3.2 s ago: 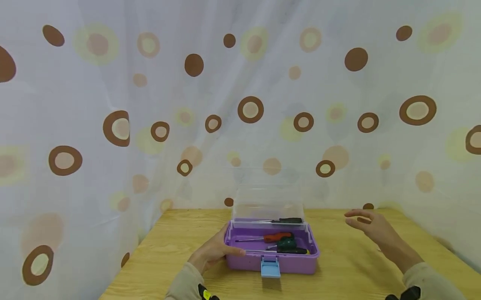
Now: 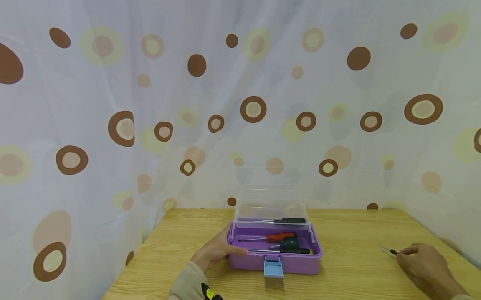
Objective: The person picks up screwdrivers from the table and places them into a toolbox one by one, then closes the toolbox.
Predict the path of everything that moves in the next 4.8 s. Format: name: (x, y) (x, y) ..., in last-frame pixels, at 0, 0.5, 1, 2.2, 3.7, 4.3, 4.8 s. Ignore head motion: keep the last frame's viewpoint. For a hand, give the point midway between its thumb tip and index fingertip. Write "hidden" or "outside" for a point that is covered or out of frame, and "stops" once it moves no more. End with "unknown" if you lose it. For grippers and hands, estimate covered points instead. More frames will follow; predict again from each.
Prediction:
small black screwdriver: (392, 252) (379, 246) (364, 238) (314, 213) (286, 212) (289, 209) (290, 209)
left hand: (249, 230) (249, 229) (248, 230) (248, 230) (248, 230) (248, 230) (241, 223)
right hand: (397, 255) (384, 244) (369, 236) (321, 213) (294, 207) (303, 210) (311, 203)

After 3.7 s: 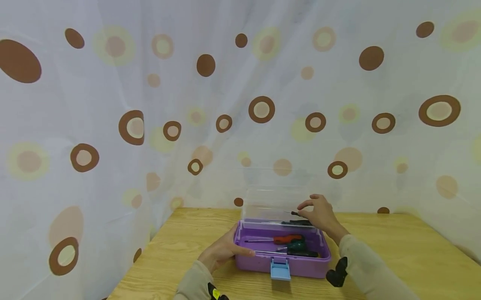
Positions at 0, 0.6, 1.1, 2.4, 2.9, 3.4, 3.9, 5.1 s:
left hand: (255, 231) (255, 231) (248, 224) (251, 199) (250, 199) (249, 199) stops
right hand: (302, 209) (311, 212) (320, 205) (316, 197) (316, 196) (316, 196) (319, 196) (321, 196)

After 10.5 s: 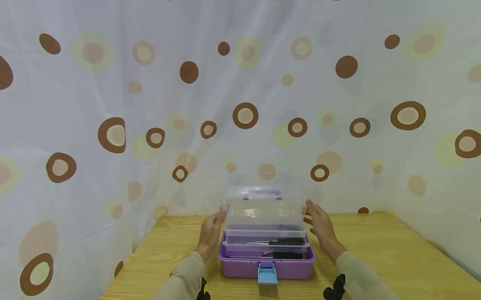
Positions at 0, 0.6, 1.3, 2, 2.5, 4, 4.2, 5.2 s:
left hand: (232, 208) (230, 210) (228, 213) (232, 220) (233, 226) (233, 239) (232, 240) (231, 233)
right hand: (309, 203) (311, 206) (313, 213) (308, 218) (309, 222) (308, 239) stops

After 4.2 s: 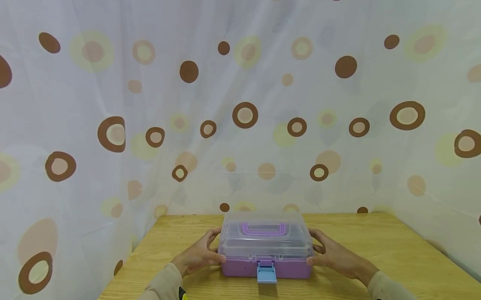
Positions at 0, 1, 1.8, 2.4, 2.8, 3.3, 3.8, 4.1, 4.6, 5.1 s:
left hand: (232, 239) (230, 232) (250, 226) (264, 242) (265, 250) (266, 251) (265, 246) (265, 243) stops
right hand: (308, 239) (310, 237) (313, 274) (282, 280) (280, 281) (278, 276) (279, 275) (277, 270) stops

